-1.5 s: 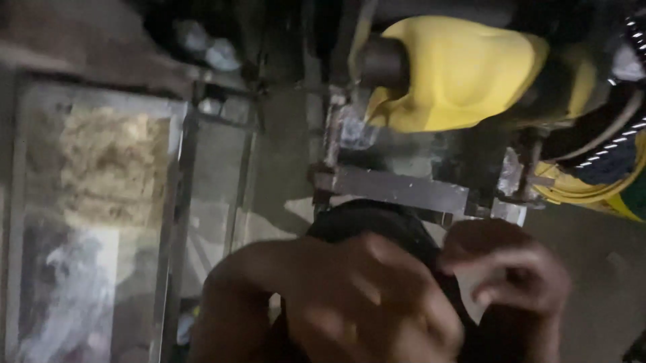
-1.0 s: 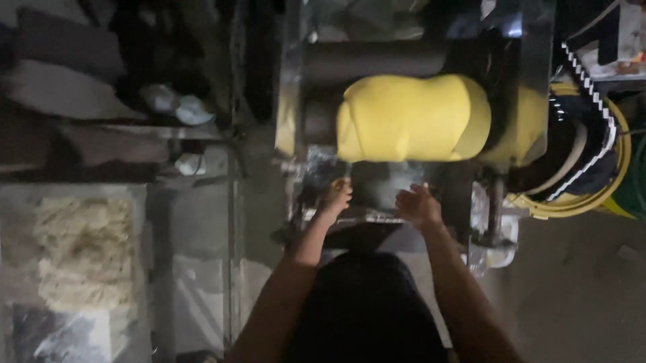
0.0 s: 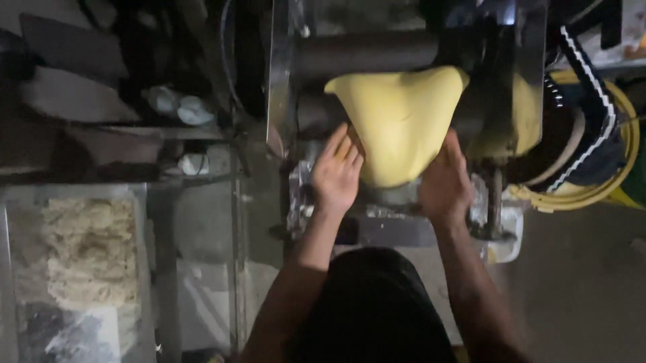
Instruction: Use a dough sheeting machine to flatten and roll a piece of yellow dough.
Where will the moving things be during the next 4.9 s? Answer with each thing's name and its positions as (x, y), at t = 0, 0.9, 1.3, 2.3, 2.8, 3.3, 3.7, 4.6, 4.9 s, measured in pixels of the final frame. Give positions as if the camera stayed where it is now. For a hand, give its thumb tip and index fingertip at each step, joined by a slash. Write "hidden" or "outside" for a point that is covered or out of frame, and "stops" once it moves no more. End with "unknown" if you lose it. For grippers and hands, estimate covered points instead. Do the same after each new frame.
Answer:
yellow dough: (397, 121) (395, 125) (405, 116) (411, 104) (394, 129) (412, 110) (393, 127) (401, 123) (394, 117)
left hand: (327, 149)/(342, 135) (338, 139)/(350, 137) (331, 169)/(335, 166) (348, 169)/(346, 159) (332, 156)/(337, 154) (334, 151)/(342, 142) (341, 176)/(335, 167) (334, 170)/(340, 158) (333, 162)/(333, 159)
right hand: (465, 160)/(446, 137) (442, 150)/(420, 135) (451, 180)/(437, 173) (443, 173)/(439, 166) (427, 161)/(420, 150) (458, 162)/(443, 141) (436, 166)/(429, 167) (464, 175)/(449, 175) (445, 151)/(436, 143)

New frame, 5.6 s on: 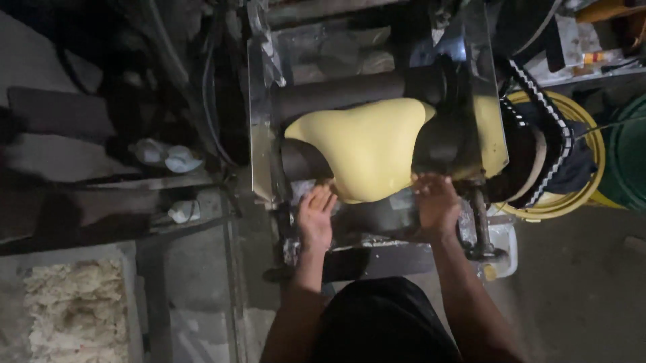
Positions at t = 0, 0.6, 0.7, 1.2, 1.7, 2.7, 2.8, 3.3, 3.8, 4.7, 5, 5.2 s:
yellow dough: (367, 146) (365, 163) (363, 156) (365, 158) (367, 145) (366, 155) (367, 143) (371, 142) (367, 162) (363, 168) (360, 158) (364, 140)
left hand: (308, 196)/(319, 182) (328, 181)/(334, 172) (330, 179)/(335, 170) (309, 197)/(318, 203) (319, 178)/(326, 170) (325, 157)/(335, 154) (329, 156)/(341, 154) (320, 195)/(324, 194) (317, 178)/(328, 172) (319, 197)/(316, 185) (327, 180)/(323, 167) (338, 173)/(333, 160)
right hand: (448, 179)/(432, 176) (406, 176)/(389, 166) (407, 173)/(391, 166) (423, 188)/(411, 187) (411, 178)/(392, 160) (413, 186)/(387, 163) (410, 173)/(389, 162) (427, 183)/(414, 181) (404, 175)/(389, 171) (407, 182)/(394, 174) (395, 177)/(379, 168) (410, 161)/(382, 158)

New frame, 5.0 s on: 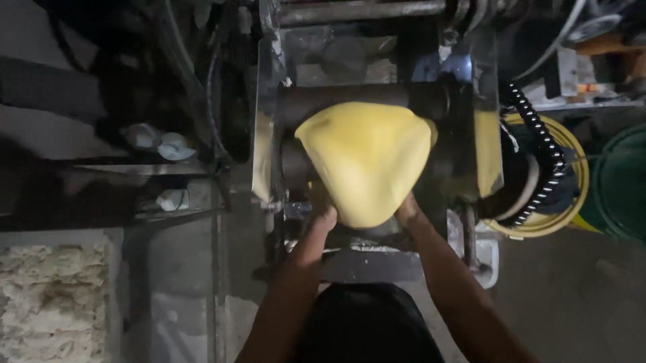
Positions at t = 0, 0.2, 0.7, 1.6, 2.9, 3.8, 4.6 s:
yellow dough: (365, 158) (372, 140) (377, 132) (371, 140) (368, 147) (381, 137) (384, 131)
left hand: (330, 178)/(326, 164) (343, 171)/(338, 158) (330, 200)/(329, 197) (310, 178)/(320, 170) (316, 186)/(318, 188) (330, 184)/(334, 185) (346, 168)/(349, 153)
right hand: (400, 180)/(383, 170) (418, 166)/(389, 160) (424, 212)/(417, 210) (437, 181)/(422, 172) (416, 186)/(407, 186) (450, 189)/(437, 184) (422, 158)/(404, 147)

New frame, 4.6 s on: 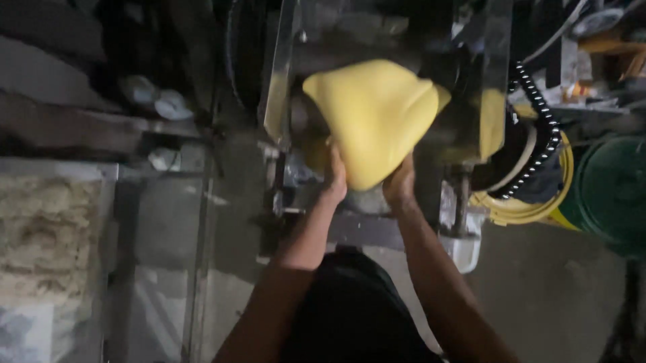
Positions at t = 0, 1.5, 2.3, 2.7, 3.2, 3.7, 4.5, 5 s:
yellow dough: (373, 119) (369, 130) (372, 126) (367, 145) (368, 142) (366, 139) (374, 127) (367, 142)
left hand: (332, 152)/(337, 138) (303, 174)/(306, 174) (324, 159)/(332, 150) (302, 177)/(309, 173) (327, 163)/(337, 161) (343, 191)/(319, 166) (326, 174)/(320, 163) (351, 194)/(351, 167)
right hand: (408, 151)/(392, 138) (415, 178)/(397, 174) (426, 168)/(409, 156) (397, 182)/(389, 177) (400, 171)/(388, 158) (380, 190)/(382, 171) (428, 187)/(420, 176) (375, 181)/(369, 177)

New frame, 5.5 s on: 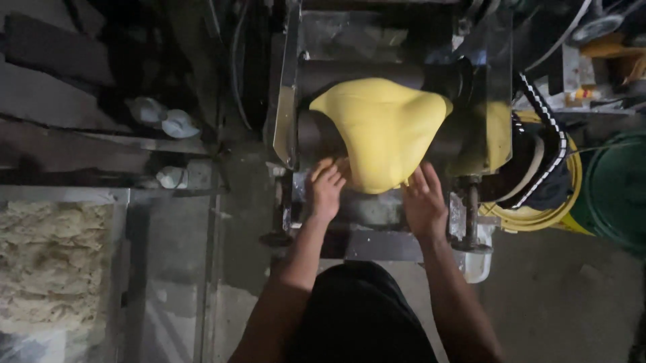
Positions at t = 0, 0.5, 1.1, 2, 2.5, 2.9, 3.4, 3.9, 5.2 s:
yellow dough: (383, 130) (370, 152) (385, 134) (375, 137) (380, 139) (366, 159) (373, 139) (364, 159) (368, 160)
left hand: (333, 169)/(330, 161) (357, 200)/(355, 171) (351, 173)/(348, 152) (361, 176)/(359, 160) (318, 179)/(316, 182) (335, 178)/(335, 170) (322, 176)/(333, 168) (310, 179)/(318, 171) (329, 181)/(338, 173)
right hand: (418, 188)/(419, 166) (374, 199)/(374, 182) (415, 188)/(415, 166) (399, 181)/(390, 174) (426, 192)/(415, 193) (386, 187)/(381, 181) (426, 194)/(410, 172) (401, 190)/(390, 177) (409, 174)/(398, 167)

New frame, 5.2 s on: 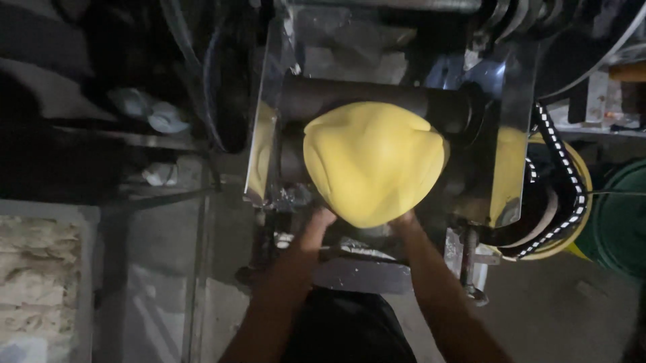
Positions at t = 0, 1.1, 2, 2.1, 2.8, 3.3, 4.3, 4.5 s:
yellow dough: (373, 161) (380, 159) (377, 160) (377, 160) (387, 152) (385, 156) (374, 162) (379, 153)
left hand: (330, 182)/(340, 172) (336, 174)/(346, 168) (335, 178)/(339, 168) (338, 169)/(344, 161) (330, 196)/(328, 189) (343, 166)/(347, 158) (333, 180)/(333, 168) (339, 171)/(344, 165)
right hand: (416, 180)/(405, 172) (412, 186)/(394, 174) (408, 191)/(397, 178) (406, 185)/(395, 174) (425, 198)/(414, 193) (422, 177)/(405, 164) (408, 189)/(393, 176) (413, 179)/(398, 170)

